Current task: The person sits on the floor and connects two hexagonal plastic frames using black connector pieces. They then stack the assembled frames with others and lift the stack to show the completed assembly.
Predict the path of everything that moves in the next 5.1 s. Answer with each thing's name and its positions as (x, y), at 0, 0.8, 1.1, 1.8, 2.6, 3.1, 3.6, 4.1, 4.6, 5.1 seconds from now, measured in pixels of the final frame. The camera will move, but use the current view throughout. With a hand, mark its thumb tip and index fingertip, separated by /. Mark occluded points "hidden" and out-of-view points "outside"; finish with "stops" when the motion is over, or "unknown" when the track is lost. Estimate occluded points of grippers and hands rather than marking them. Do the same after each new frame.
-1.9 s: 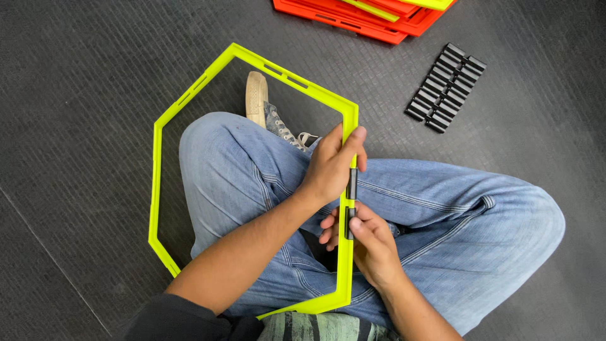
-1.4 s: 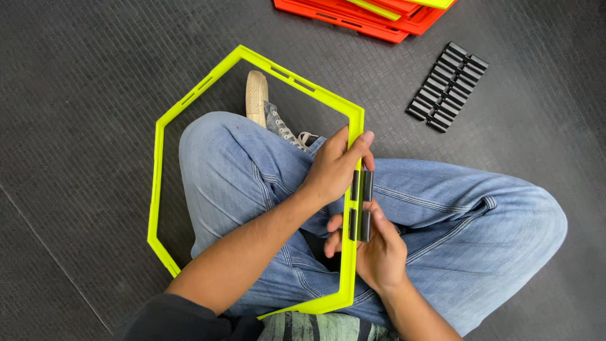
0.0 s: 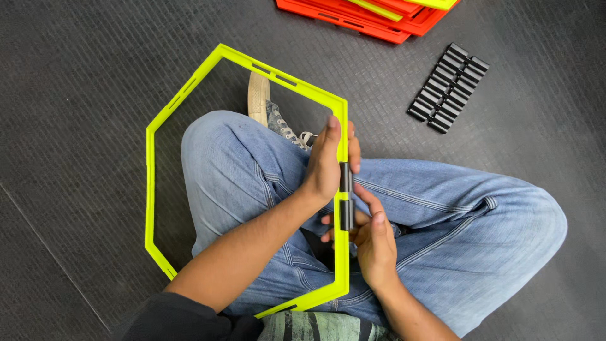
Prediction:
yellow hexagonal frame: (246, 184) (248, 183) (255, 185) (253, 186) (253, 189) (246, 188) (246, 185) (244, 174) (239, 170) (176, 151)
black connector clip: (346, 197) (360, 202) (358, 202) (352, 198) (362, 205) (355, 183) (357, 192) (358, 199) (353, 189) (343, 200)
left hand: (329, 120)/(353, 139) (351, 126)/(364, 143) (352, 127)/(364, 142) (345, 123)/(365, 141) (366, 131)/(373, 155) (350, 113)/(359, 126) (358, 116)/(370, 141) (358, 120)/(366, 139) (348, 119)/(356, 138) (354, 123)/(358, 141)
right hand: (379, 216)/(353, 186) (340, 218)/(365, 213) (367, 218)/(358, 212) (338, 222)/(353, 211) (375, 179)/(359, 185) (363, 156)/(364, 170) (368, 162)/(360, 183) (362, 160)/(367, 186) (354, 150)/(355, 176) (351, 162)/(356, 187)

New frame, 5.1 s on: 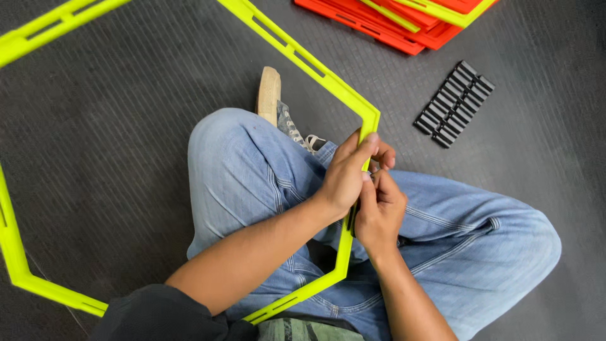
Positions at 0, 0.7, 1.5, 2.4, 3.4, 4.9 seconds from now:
yellow hexagonal frame: (185, 152) (226, 167) (222, 168) (193, 165) (256, 199) (253, 161)
black connector clip: (355, 213) (364, 201) (360, 200) (358, 208) (435, 121) hidden
left hand: (377, 136)/(378, 155) (367, 133)/(373, 154) (364, 128)/(369, 149) (380, 136)/(382, 158) (393, 155)/(381, 151) (401, 216)/(400, 187)
right hand: (366, 174)/(369, 200) (374, 163)/(364, 174) (366, 161)/(361, 186) (354, 175)/(344, 173) (435, 114)/(435, 111) (403, 128)/(391, 122)

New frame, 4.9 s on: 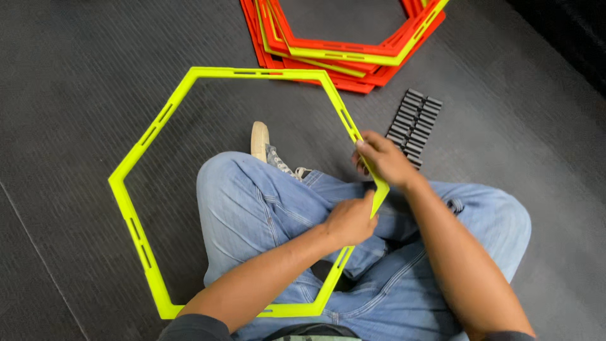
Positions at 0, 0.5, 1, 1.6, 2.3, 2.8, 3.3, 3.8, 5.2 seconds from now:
yellow hexagonal frame: (248, 191) (302, 37) outside outside outside outside outside outside (333, 12)
stack of orange and yellow hexagonal frames: (341, 24) (341, 24) (341, 24) (341, 24) (341, 24) (343, 12) (333, 18) (334, 20) (337, 40)
left hand: (377, 218)/(372, 195) (364, 181)/(350, 163) (342, 59)/(340, 44) (322, 47)/(329, 40) (319, 64)/(315, 44) (314, 76)/(312, 56) (320, 83)/(309, 65) (314, 87)/(312, 76) (270, 13)/(263, 31)
right hand: (356, 145)/(349, 144) (436, 104)/(426, 96) (405, 38)/(421, 26) (403, 34)/(418, 27) (353, 66)/(358, 47) (346, 90)/(346, 68) (344, 79)/(353, 69) (344, 93)/(341, 79) (403, 24)/(420, 23)

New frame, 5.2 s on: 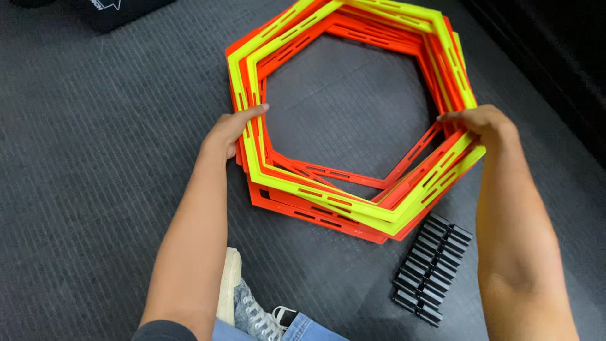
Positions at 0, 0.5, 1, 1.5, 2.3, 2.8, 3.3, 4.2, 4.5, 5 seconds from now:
yellow hexagonal frame: (352, 102) (352, 105) (352, 81) (358, 92) (380, 41) (408, 42) (386, 60) (413, 140) (406, 124) (412, 157)
stack of orange and yellow hexagonal frames: (350, 116) (352, 116) (351, 94) (357, 103) (379, 41) (401, 40) (397, 51) (424, 99) (425, 86) (441, 96)
left hand: (268, 107)/(258, 118) (264, 94)/(262, 105) (261, 71)/(265, 80) (269, 91)/(269, 92) (226, 98)/(214, 58) (202, 100)/(102, 34) (209, 118)/outside (171, 146)/outside (194, 105)/outside (201, 88)/outside
right hand: (436, 119)/(459, 124) (437, 122)/(449, 126) (437, 92)/(463, 99) (440, 105)/(462, 109) (522, 64)/(560, 43) (569, 97)/outside (564, 111)/outside outside outside outside

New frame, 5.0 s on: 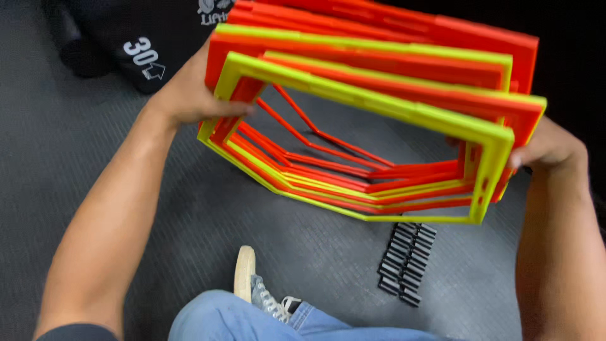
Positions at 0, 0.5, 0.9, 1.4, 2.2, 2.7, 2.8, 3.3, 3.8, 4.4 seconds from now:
yellow hexagonal frame: (355, 142) (360, 143) (363, 137) (369, 152) (361, 154) (374, 148) (376, 151) (381, 140) (377, 146) (369, 134)
stack of orange and yellow hexagonal frames: (367, 114) (369, 112) (376, 108) (384, 114) (384, 115) (387, 119) (386, 121) (379, 119) (375, 123) (365, 115)
left hand: (252, 111)/(244, 33) (259, 101)/(252, 40) (259, 96)/(255, 27) (268, 97)/(256, 41) (266, 98)/(272, 49) (274, 94)/(255, 49) (275, 99)/(256, 52) (276, 124)/(252, 59) (269, 126)/(248, 53) (267, 124)/(252, 46)
right hand: (516, 167)/(463, 119) (497, 143)/(474, 117) (574, 119)/(488, 93) (521, 36)/(506, 41) (559, 61)/(538, 28) (507, 218)/(525, 92) (485, 173)/(527, 94) (481, 116)/(509, 77) (333, 206)/(336, 157) (324, 211)/(324, 164)

